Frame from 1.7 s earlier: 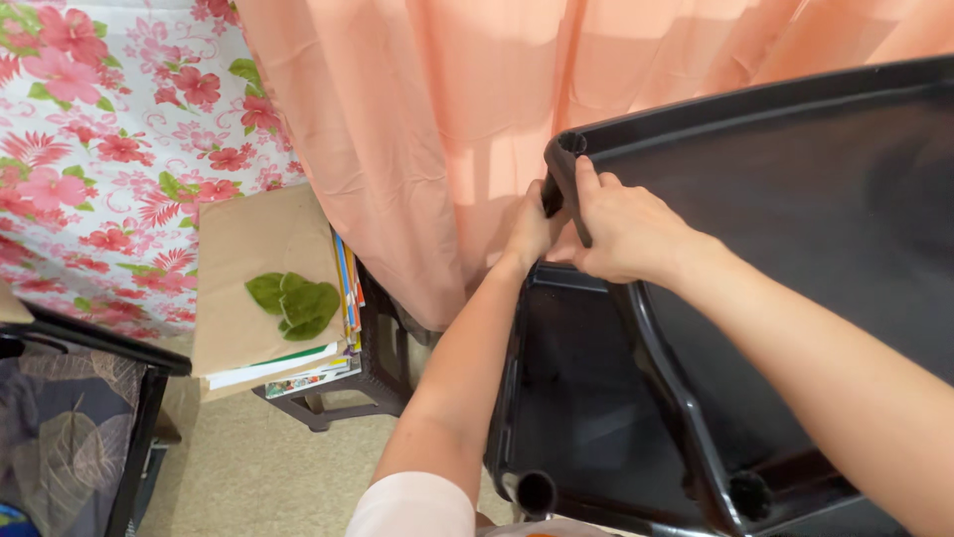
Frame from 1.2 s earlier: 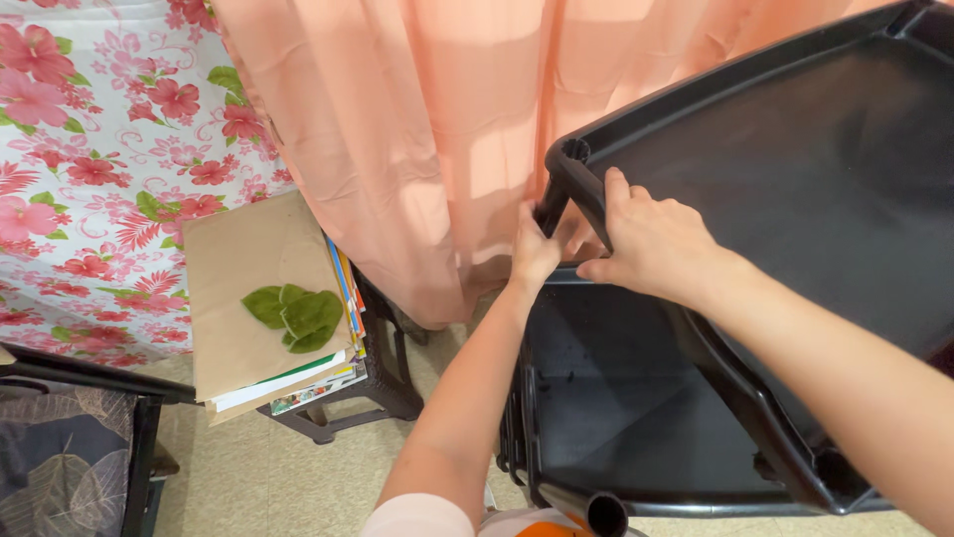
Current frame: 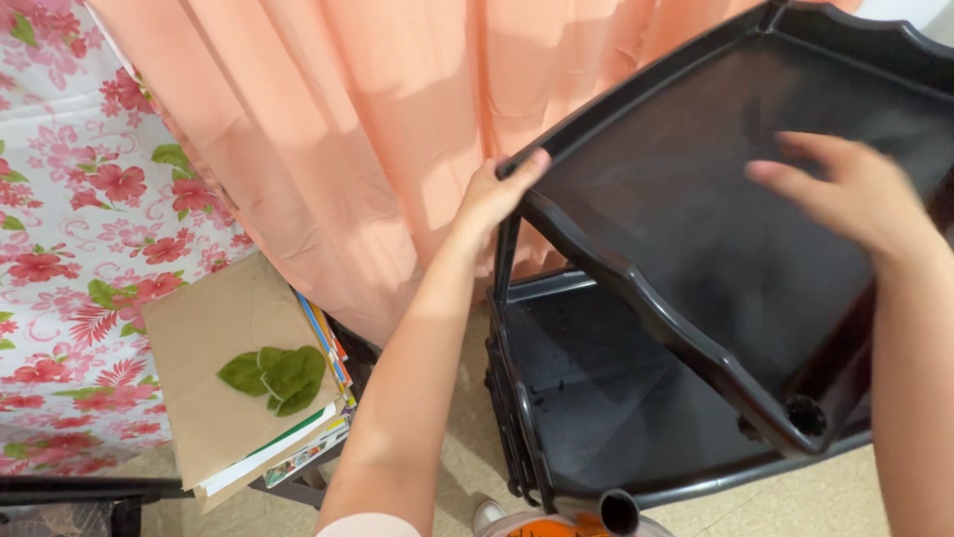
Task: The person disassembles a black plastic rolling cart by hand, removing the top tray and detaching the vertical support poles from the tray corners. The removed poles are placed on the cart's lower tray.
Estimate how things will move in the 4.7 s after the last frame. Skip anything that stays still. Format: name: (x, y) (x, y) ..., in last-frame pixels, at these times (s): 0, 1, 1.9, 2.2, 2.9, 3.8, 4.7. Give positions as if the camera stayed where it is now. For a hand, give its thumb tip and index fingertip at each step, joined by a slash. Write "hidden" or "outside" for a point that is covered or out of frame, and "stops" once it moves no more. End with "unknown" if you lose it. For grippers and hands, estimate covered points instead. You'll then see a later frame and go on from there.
black plastic tray with scalloped rim: (753, 201) (776, 150) (694, 173) (724, 180) (668, 177) (688, 209) (683, 207)
left hand: (530, 158)/(518, 163) (465, 167)/(453, 157) (455, 250)/(422, 226) (475, 280)/(438, 233) (499, 259)/(486, 244) (500, 263)/(467, 262) (533, 282)/(525, 275)
right hand: (765, 178)/(796, 143) (856, 207)/(885, 174) (710, 149)/(714, 89) (550, 326)/(524, 225) (554, 269)/(558, 243) (558, 285)/(551, 264) (567, 312)/(573, 264)

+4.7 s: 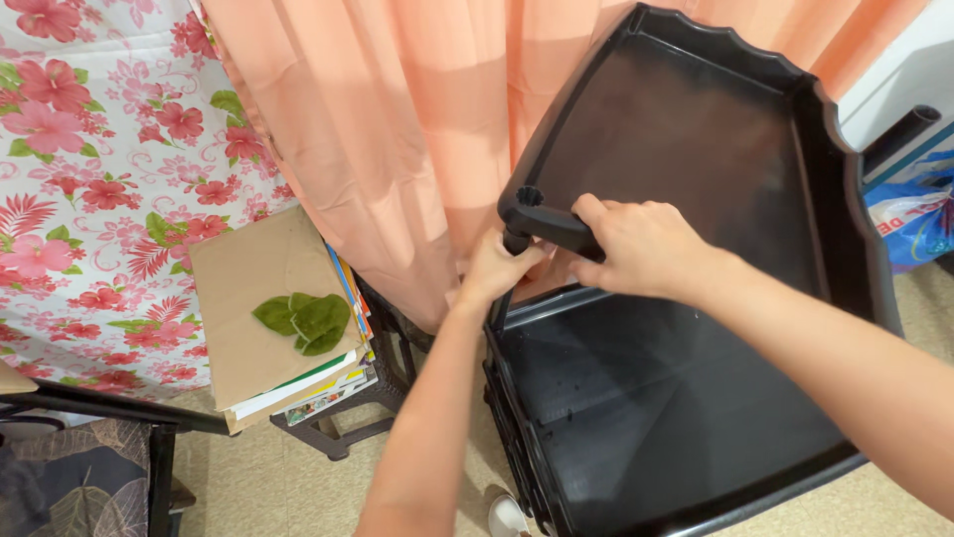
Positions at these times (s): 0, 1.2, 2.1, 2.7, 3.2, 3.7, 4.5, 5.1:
black plastic tray with scalloped rim: (701, 172) (724, 183) (717, 176) (700, 172) (683, 173) (654, 155) (669, 171) (682, 185)
left hand: (554, 246)/(548, 242) (535, 272)/(525, 230) (544, 261)/(532, 267) (508, 337)/(478, 313) (518, 362)/(470, 316) (515, 362)/(473, 318) (526, 355)/(473, 312) (465, 282)/(460, 267)
right hand: (582, 266)/(593, 223) (572, 254)/(584, 216) (578, 248)/(582, 221) (536, 317)/(542, 311) (473, 269)/(491, 275) (475, 276)/(491, 280) (476, 246)/(486, 255) (482, 236)/(500, 241)

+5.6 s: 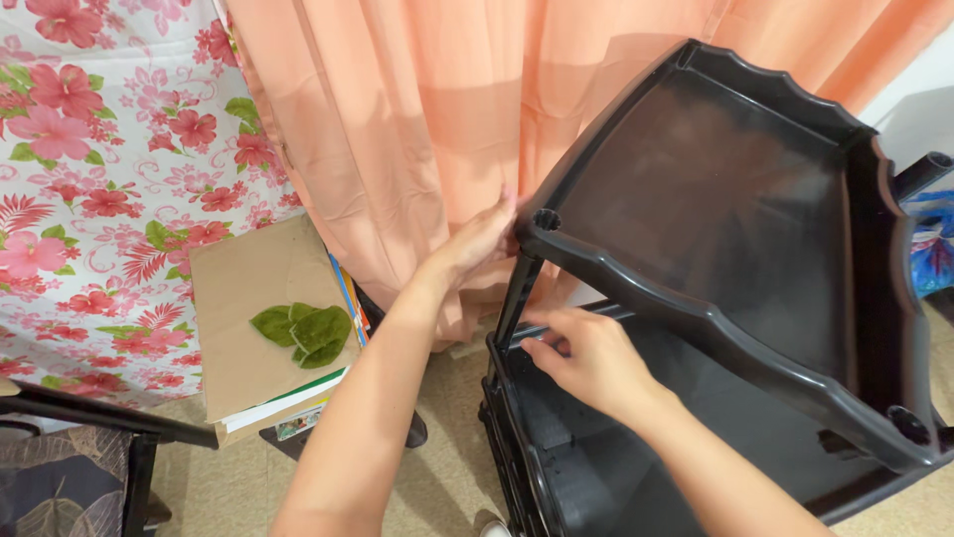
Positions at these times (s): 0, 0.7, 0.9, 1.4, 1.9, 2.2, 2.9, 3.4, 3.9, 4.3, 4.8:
black plastic tray with scalloped rim: (730, 216) (716, 207) (719, 205) (719, 202) (732, 207) (703, 180) (655, 137) (742, 205) (726, 207) (747, 228) (812, 338)
black plastic rolling cart with poles: (686, 433) (686, 433) (686, 433) (686, 433) (686, 433) (686, 433) (686, 433) (686, 433) (686, 433) (714, 446) outside
left hand: (504, 190)/(532, 199) (516, 241)/(542, 267) (525, 245)/(552, 269) (527, 259)/(545, 249) (562, 247)/(542, 244) (565, 245)/(548, 245) (569, 255)/(538, 227) (561, 254)/(540, 245) (548, 251)/(547, 257) (567, 275)/(547, 259) (596, 420)/(549, 368)
right hand: (533, 346)/(531, 313) (621, 289)/(645, 266) (622, 289)/(645, 266) (631, 287)/(648, 259) (619, 285)/(643, 269) (624, 273)/(646, 252) (620, 259)/(641, 225) (584, 287)/(629, 266) (635, 313)/(645, 274) (674, 336)/(680, 302) (742, 467)/(740, 420)

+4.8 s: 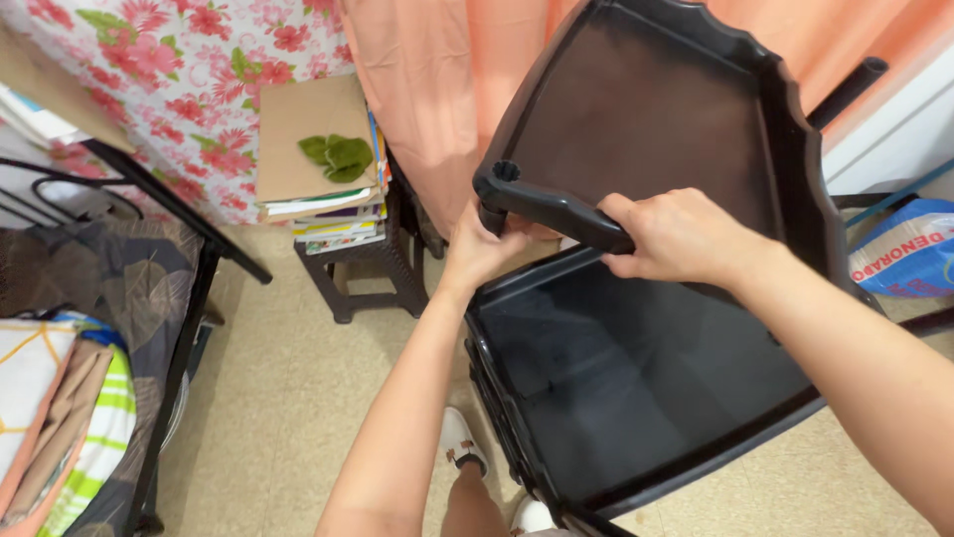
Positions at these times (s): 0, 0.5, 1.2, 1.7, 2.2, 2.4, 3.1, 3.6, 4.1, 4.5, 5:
black plastic tray with scalloped rim: (671, 134) (660, 167) (584, 111) (577, 111) (532, 99) (509, 99) (609, 133) (642, 162) (632, 148) (562, 116) (557, 118)
black plastic rolling cart with poles: (656, 365) (616, 406) (602, 391) (616, 378) (645, 376) (644, 373) (624, 391) (611, 396) (619, 403) (636, 391) (653, 400)
left hand: (527, 235)/(502, 189) (531, 248)/(497, 222) (528, 259)/(522, 239) (534, 263)/(495, 228) (526, 260)/(520, 245) (525, 265)/(518, 252) (518, 258)/(514, 246) (525, 250)/(490, 226) (524, 257)/(521, 235) (528, 273)/(524, 259) (448, 210)/(466, 188)
right hand: (613, 260)/(622, 225) (546, 262)/(587, 231) (568, 235)/(586, 217) (574, 200)/(587, 228) (571, 186)/(579, 208) (566, 182)/(575, 203) (542, 209)/(575, 240) (529, 267)/(574, 236) (556, 257)/(582, 239) (554, 247)/(575, 225) (547, 271)/(570, 247)

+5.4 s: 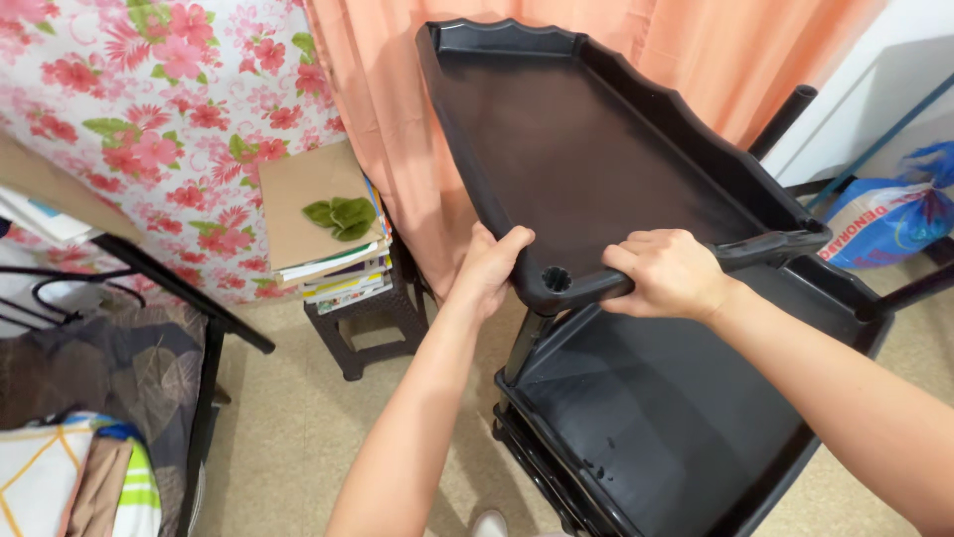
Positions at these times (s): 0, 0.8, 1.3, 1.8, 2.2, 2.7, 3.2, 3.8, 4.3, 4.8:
black plastic tray with scalloped rim: (581, 157) (607, 224) (610, 231) (535, 230) (433, 265) (411, 264) (412, 239) (352, 263) (285, 386) (285, 393)
black plastic rolling cart with poles: (678, 395) (678, 395) (721, 393) (724, 412) (738, 439) (805, 447) stops
left hand: (531, 232)/(519, 223) (504, 304)/(501, 283) (596, 373)/(552, 355) (600, 366)/(582, 359) (601, 369)/(589, 356) (566, 393)/(502, 318) (434, 329)/(410, 289) (454, 351)/(415, 318) (490, 392)/(426, 391) (483, 392)/(417, 396)
right hand: (608, 292)/(626, 272) (630, 372)/(643, 318) (516, 361)/(554, 322) (544, 367)/(574, 332) (564, 398)/(560, 344) (564, 378)/(559, 335) (605, 346)/(619, 298) (539, 336)/(540, 337) (533, 319)/(538, 323) (542, 346)/(536, 301)

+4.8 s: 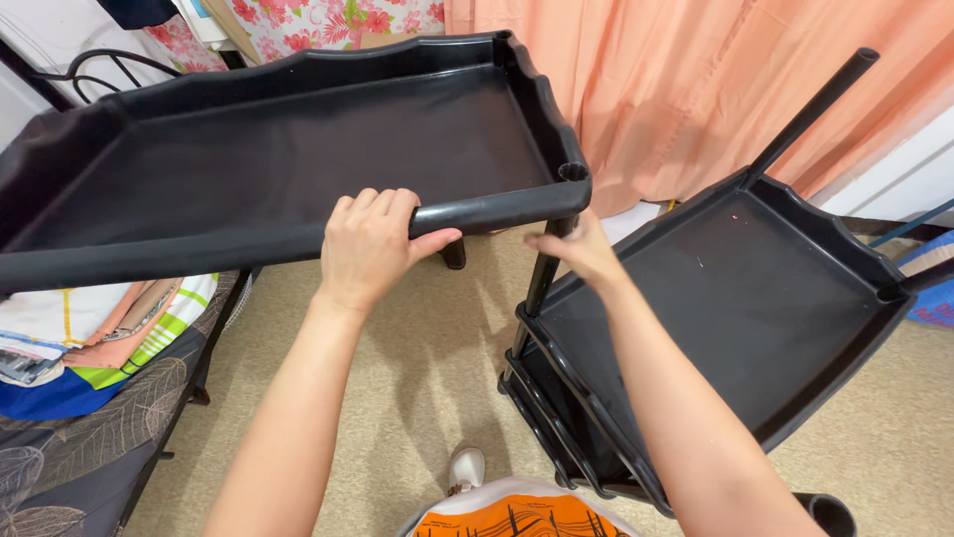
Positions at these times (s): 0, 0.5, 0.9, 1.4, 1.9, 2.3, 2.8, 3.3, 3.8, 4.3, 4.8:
black plastic tray with scalloped rim: (298, 164) (283, 175) (290, 195) (308, 183) (316, 178) (288, 187) (273, 183) (275, 160) (289, 134) (276, 143) (289, 146)
black plastic rolling cart with poles: (708, 321) (708, 321) (708, 321) (708, 321) (715, 306) (692, 291) (684, 277) (674, 267) (653, 261) (654, 253) (626, 196)
left hand: (458, 235)/(402, 218) (443, 233)/(422, 218) (565, 292)/(542, 249) (568, 276)/(563, 280) (586, 353)/(519, 328) (547, 324)/(497, 288) (541, 311)/(495, 275) (529, 301)/(495, 269) (523, 298)/(491, 262) (524, 289)/(495, 256) (533, 193)/(523, 196)
right hand: (533, 240)/(543, 202) (516, 239)/(533, 197) (518, 265)/(545, 220) (536, 180)/(537, 177) (539, 172)/(538, 172) (515, 141)/(509, 133) (487, 121)/(486, 122) (484, 121)/(482, 114) (487, 100)/(492, 99) (476, 112)/(480, 113) (566, 146)/(562, 134)

